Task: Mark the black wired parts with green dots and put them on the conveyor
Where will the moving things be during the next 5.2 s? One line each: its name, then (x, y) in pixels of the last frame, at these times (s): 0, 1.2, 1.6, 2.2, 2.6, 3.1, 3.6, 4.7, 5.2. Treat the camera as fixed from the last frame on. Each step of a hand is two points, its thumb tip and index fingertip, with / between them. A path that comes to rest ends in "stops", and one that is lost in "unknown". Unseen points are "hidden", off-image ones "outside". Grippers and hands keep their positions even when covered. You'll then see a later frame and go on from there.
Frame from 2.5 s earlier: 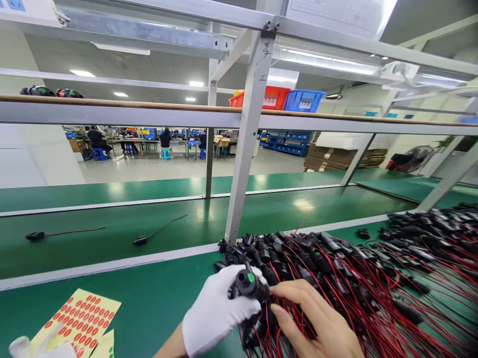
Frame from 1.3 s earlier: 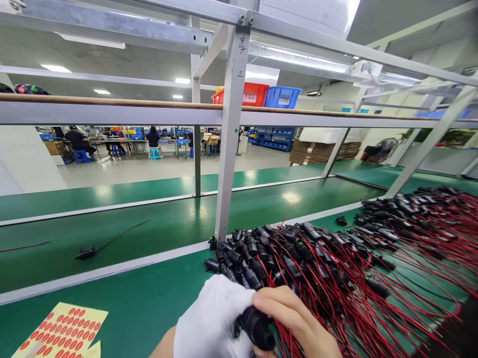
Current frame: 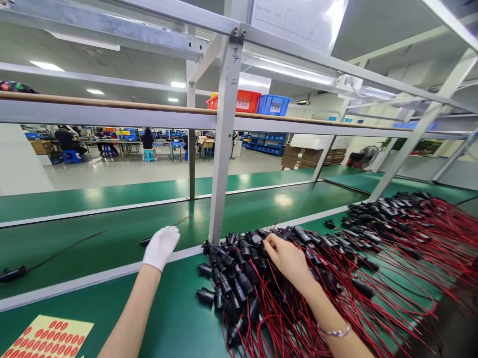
black cylindrical part with red wire: (263, 237) (231, 302) (249, 315) (262, 319) (199, 272) (138, 235) (60, 262) stops
black cylindrical part with red wire: hidden hidden hidden hidden hidden hidden hidden (201, 277) (228, 302)
left hand: (174, 224)/(179, 224) (252, 315)/(244, 285) (262, 332)/(258, 303) (264, 337)/(263, 287) (213, 251)/(226, 271) (146, 215)/(150, 215) (167, 225)/(173, 224) (219, 271)/(239, 280) (255, 314)/(248, 284)
right hand: (260, 240)/(266, 247) (257, 311)/(254, 310) (271, 322)/(260, 329) (264, 326)/(262, 296) (270, 291)/(259, 294) (283, 272)/(281, 277) (267, 261)/(272, 259) unknown

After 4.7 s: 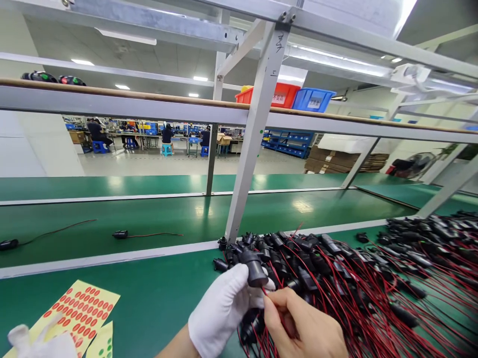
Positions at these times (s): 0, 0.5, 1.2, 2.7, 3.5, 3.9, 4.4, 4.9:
black cylindrical part with red wire: (254, 268) (286, 297) (311, 314) (159, 226) (111, 235) stops
black cylindrical part with red wire: hidden hidden hidden hidden (246, 273) (244, 279) (260, 292) (275, 308)
left hand: (248, 266)/(267, 279) (284, 316)/(275, 285) (293, 332)/(292, 302) (176, 207)/(180, 207) (237, 254)/(248, 289) (237, 255)/(244, 299) (270, 309)/(257, 287) (290, 333)/(269, 299)

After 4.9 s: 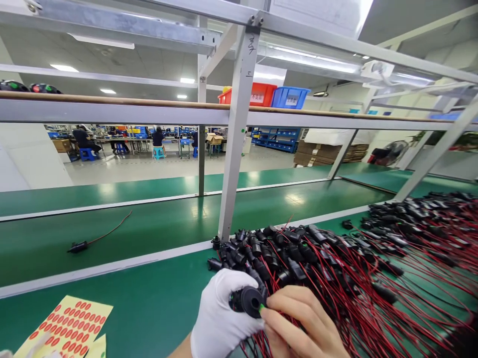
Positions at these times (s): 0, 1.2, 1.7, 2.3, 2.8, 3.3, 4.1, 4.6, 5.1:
black cylindrical part with red wire: (249, 301) (147, 205) (138, 236) (87, 245) stops
black cylindrical part with red wire: hidden hidden hidden (240, 257) (235, 268) (247, 292) (132, 233) (32, 271) (117, 247)
left hand: (275, 324)/(255, 293) (149, 204)/(157, 205) (152, 217)/(157, 216) (234, 255)/(255, 266) (233, 264)/(248, 273) (259, 316)/(256, 278) (131, 232)/(140, 221) (12, 277)/(42, 247) (115, 252)/(123, 233)
right hand: (278, 316)/(262, 322) (276, 268)/(274, 276) (259, 257)/(266, 268) (248, 258)/(248, 277) (239, 289)/(238, 316) (277, 297)/(269, 294) (202, 311)/(202, 322) (249, 162)/(248, 164) (243, 153)/(242, 151)

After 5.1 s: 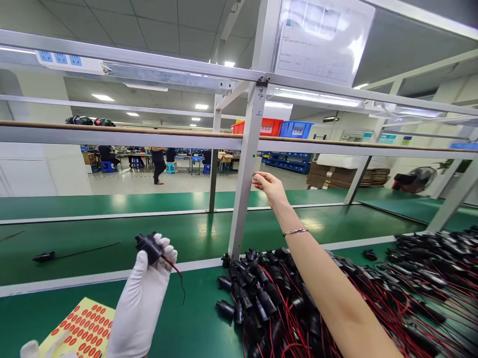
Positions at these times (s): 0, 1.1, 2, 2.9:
black cylindrical part with red wire: (149, 248) (210, 272) (218, 283) (223, 285)
left hand: (146, 251)/(154, 235) (219, 282)/(213, 260) (225, 294)/(221, 270) (225, 291)/(239, 289)
right hand: (255, 173)/(254, 172) (223, 267)/(230, 281) (229, 280)/(233, 294) (247, 286)/(241, 283)

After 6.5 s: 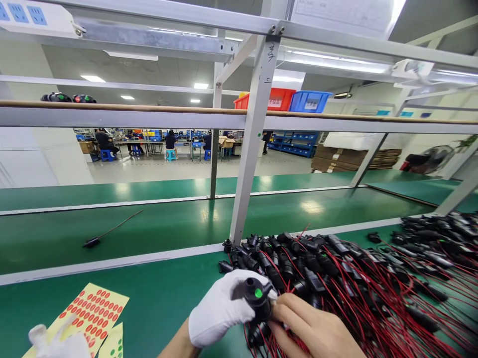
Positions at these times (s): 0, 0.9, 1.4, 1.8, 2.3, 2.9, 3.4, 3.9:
black cylindrical part with red wire: hidden (199, 225) (163, 225) (134, 224) stops
black cylindrical part with red wire: hidden hidden (264, 259) (257, 243) (244, 260) (261, 285) (277, 309) (298, 324)
left hand: (260, 306)/(271, 291) (201, 225)/(200, 220) unknown

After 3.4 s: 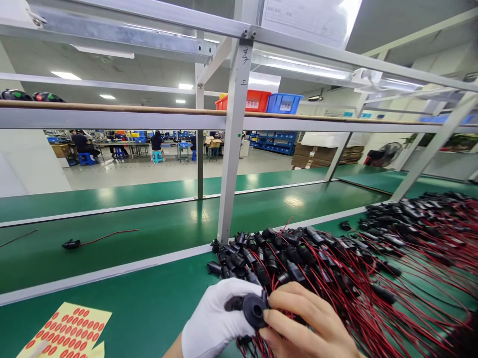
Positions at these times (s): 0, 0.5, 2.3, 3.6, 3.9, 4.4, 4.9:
black cylindrical part with red wire: (252, 309) (272, 321) (58, 256) stops
black cylindrical part with red wire: hidden hidden hidden (258, 240) (252, 234) (240, 282) (238, 294)
left hand: (267, 329)/(265, 300) (265, 333)/(265, 292) (147, 225)/(150, 221) (177, 238)/(180, 225) (204, 245)/(210, 239) (248, 301)/(241, 262) (251, 315)/(256, 284)
right hand: (271, 318)/(259, 323) (280, 334)/(288, 320) (250, 217)/(252, 213) (251, 244)/(256, 239) (248, 235)/(250, 233) (241, 291)/(244, 274) (256, 302)/(246, 299)

